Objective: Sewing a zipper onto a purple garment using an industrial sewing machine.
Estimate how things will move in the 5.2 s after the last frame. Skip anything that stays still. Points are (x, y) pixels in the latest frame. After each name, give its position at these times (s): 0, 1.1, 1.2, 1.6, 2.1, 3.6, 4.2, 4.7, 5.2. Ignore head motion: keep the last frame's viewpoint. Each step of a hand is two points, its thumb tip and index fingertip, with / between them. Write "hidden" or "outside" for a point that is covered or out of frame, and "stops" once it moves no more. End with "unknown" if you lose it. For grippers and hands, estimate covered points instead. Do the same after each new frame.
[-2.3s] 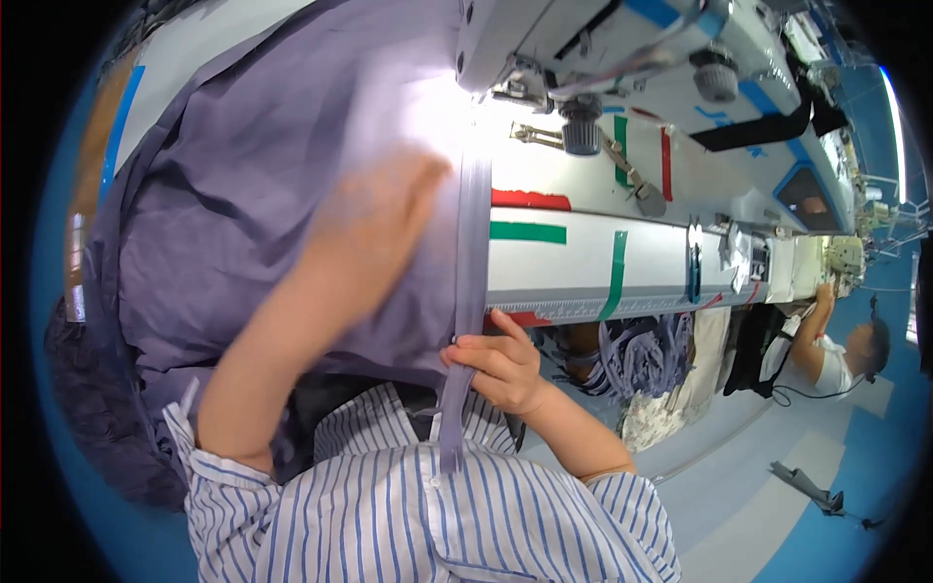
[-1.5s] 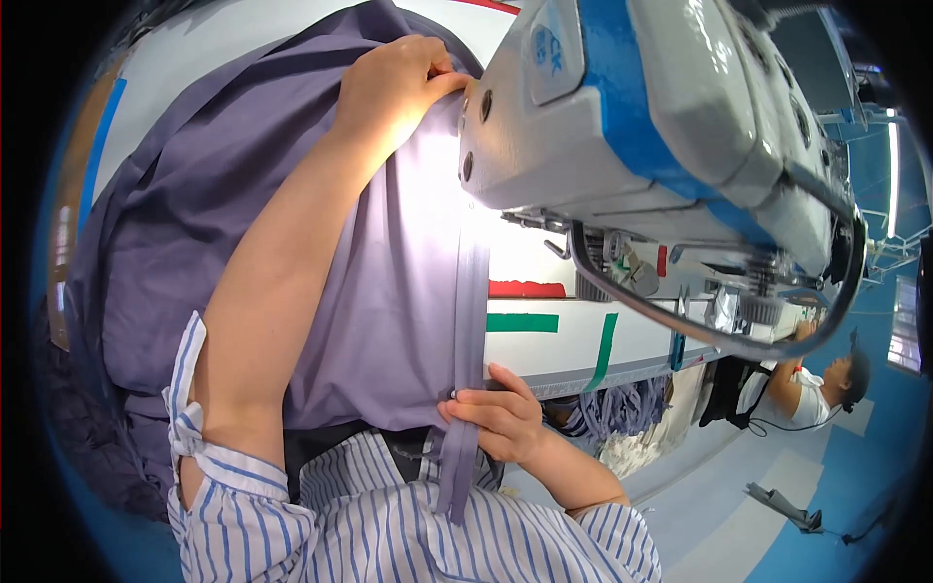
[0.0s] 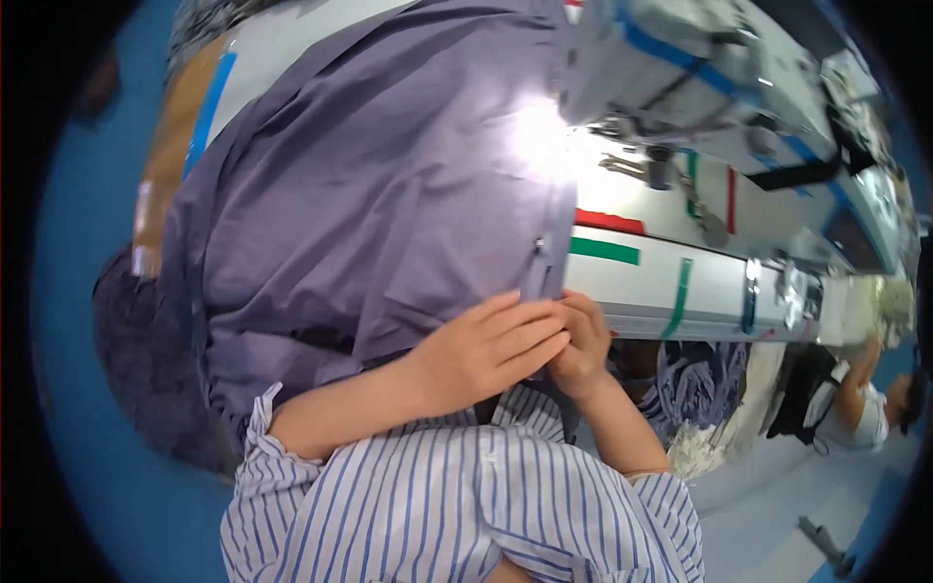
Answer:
purple garment: (372, 204) (404, 174) (404, 172) (403, 189) (406, 199) (419, 160) (427, 152) (431, 134) (397, 132)
purple zipper: (550, 240) (499, 176) (503, 174) (552, 233) (551, 237) (566, 200) (569, 167) (567, 135) (568, 189)
left hand: (515, 350)/(554, 328) (441, 204)/(422, 184) (432, 225)/(413, 207) (525, 351)/(540, 334) (520, 355)/(531, 341) (559, 37)/(535, 36) (562, 16)/(538, 15) (562, 1)/outside (522, 161)/(532, 140)
right hand: (539, 339)/(541, 326) (535, 349)/(523, 330) (533, 353)/(523, 335) (529, 361)/(524, 349) (533, 361)/(531, 356) (545, 343)/(550, 344) (567, 312)/(550, 293) (568, 276)/(554, 261) (561, 274)/(552, 257)

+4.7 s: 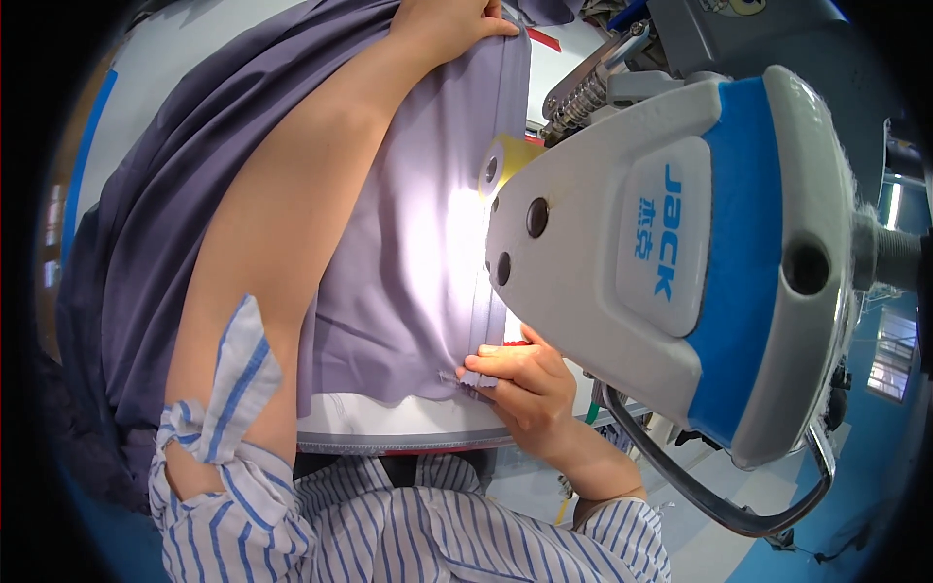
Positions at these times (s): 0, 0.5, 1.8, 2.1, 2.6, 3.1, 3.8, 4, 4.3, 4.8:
purple garment: (321, 219) (280, 214) (278, 218) (281, 207) (280, 203) (276, 191) (268, 173) (205, 222) (184, 250) (171, 330)
purple zipper: (488, 226) (482, 285) (483, 308) (486, 299) (520, 81) (518, 75) (397, 137) (363, 160) (317, 196) (349, 277)
left hand: (515, 29)/(483, 22) (431, 265)/(445, 236) (440, 359)/(471, 309) (443, 351)/(478, 303) (442, 344)/(465, 306) (433, 318)/(457, 280) (439, 292)/(468, 246) (372, 244)/(394, 162) (227, 314)/(202, 221) (327, 435)/(319, 431)
right hand: (478, 388)/(464, 379) (470, 379)/(461, 368) (489, 364)/(480, 346) (487, 365)/(480, 341) (486, 336)/(481, 312) (486, 320)/(480, 291) (669, 369)/(676, 363) (691, 364)/(705, 357) (610, 384)/(616, 374) (427, 461)/(412, 459)

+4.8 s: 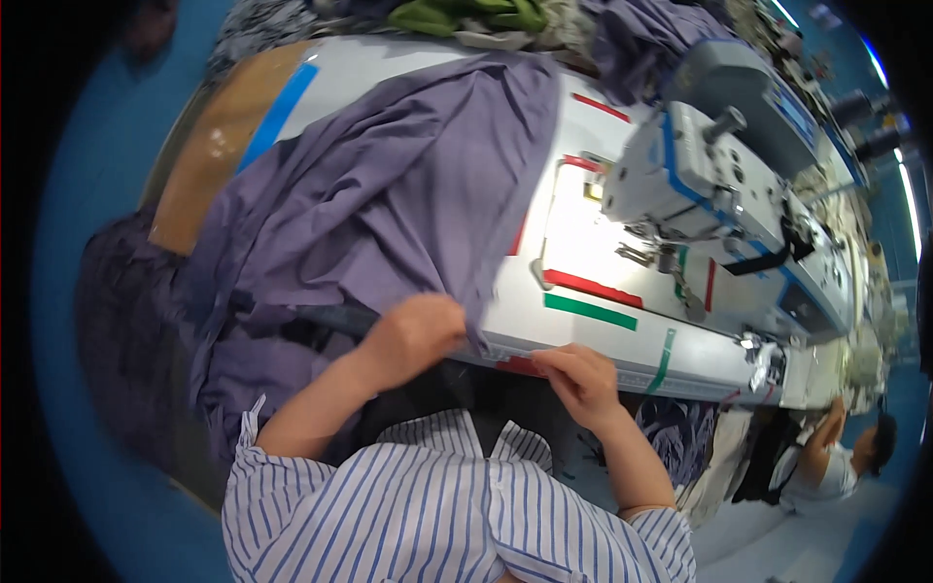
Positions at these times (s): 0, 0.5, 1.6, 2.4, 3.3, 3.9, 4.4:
purple garment: (372, 226) (314, 403) (369, 578) (316, 470) (320, 398) (398, 465) (466, 442)
left hand: (462, 342)/(463, 327) outside (294, 581)/(272, 551) (70, 287)/(79, 280) (111, 253)/(121, 260) (430, 422)/(409, 400) (346, 328)/(327, 327)
right hand: (540, 371)/(534, 354) (308, 552)/(345, 525) outside (567, 476)/(532, 494) (494, 421)/(449, 392) (477, 430)/(471, 418) (605, 522)/(596, 495)

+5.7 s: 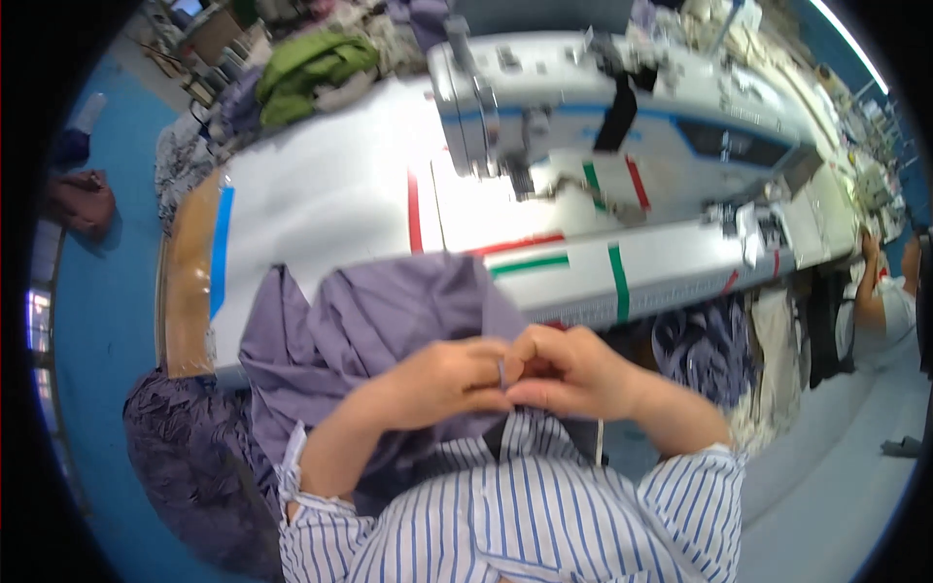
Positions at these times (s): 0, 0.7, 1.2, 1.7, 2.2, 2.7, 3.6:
purple garment: (372, 343) (370, 367) (410, 445) (344, 452) (356, 415) (376, 400) (421, 333)
purple zipper: hidden hidden hidden (348, 324) (381, 303) (396, 316) (479, 283)
left hand: (504, 419)/(484, 392) (292, 284)/(304, 284) (316, 411)/(319, 415) (328, 323)/(339, 318) (376, 323)/(377, 281) (382, 326)/(384, 321) (455, 236)/(457, 220)
right hand: (519, 393)/(518, 377) (549, 393)/(525, 399) (871, 468)/(861, 463) (438, 393)/(426, 388) (414, 392)/(406, 383) (450, 408)/(440, 399) (494, 383)/(483, 372)

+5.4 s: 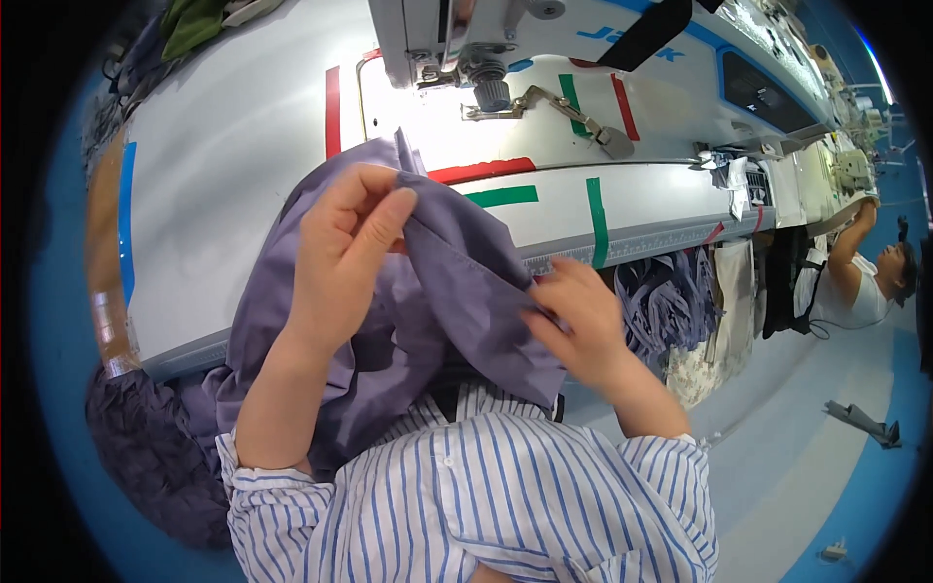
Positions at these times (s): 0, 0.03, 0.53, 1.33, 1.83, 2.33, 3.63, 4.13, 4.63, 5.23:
purple garment: (401, 306) (400, 306) (389, 317) (363, 305) (365, 296) (356, 296) (383, 302) (388, 287) (395, 276) (422, 274)
purple zipper: (410, 154) (409, 154) (410, 162) (423, 217) (421, 194) (422, 196) (432, 201) (434, 178) (432, 181) (447, 167)
left hand: (401, 193)/(410, 194) (393, 187)/(402, 189) (385, 202)/(399, 199) (535, 398)/(538, 366) (482, 274)/(481, 263) (444, 257)/(436, 242) (407, 218)/(422, 199) (414, 213)/(429, 187) (421, 212)/(425, 161) (434, 227)/(445, 176)
right hand: (503, 329)/(501, 308) (498, 345)/(498, 324) (488, 342)/(491, 322) (642, 226)/(638, 231) (510, 244)/(523, 262) (504, 243)/(506, 254) (475, 255)/(480, 246) (446, 223)/(444, 205) (456, 224)/(451, 208) (472, 171)/(465, 162)

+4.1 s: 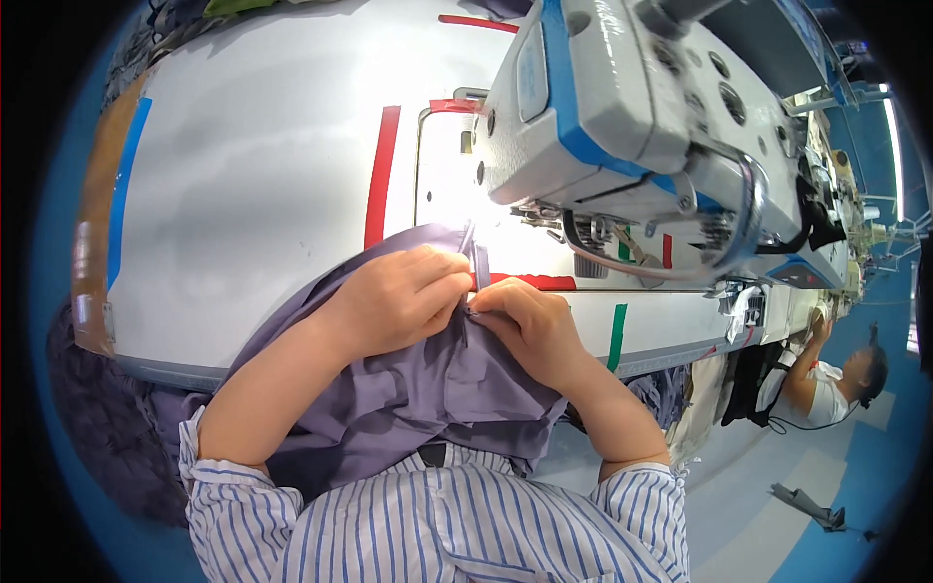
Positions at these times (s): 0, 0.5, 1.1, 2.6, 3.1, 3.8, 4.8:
purple garment: (408, 372) (418, 364) (443, 365) (446, 362) (438, 365) (439, 363) (417, 339)
purple zipper: (475, 270) (472, 271) (488, 257) hidden hidden hidden (475, 243)
left hand: (447, 300)/(471, 283) (453, 299)/(471, 250) (464, 319)/(490, 275) (463, 312)/(489, 265) (465, 293)/(493, 249) (463, 290)/(490, 249) (441, 341)/(467, 303)
right hand: (476, 317)/(479, 301) (485, 321)/(486, 308) (509, 263)/(505, 251) (521, 251)/(518, 232) (503, 262)/(504, 237) (504, 269)/(505, 237) (468, 385)/(468, 313)

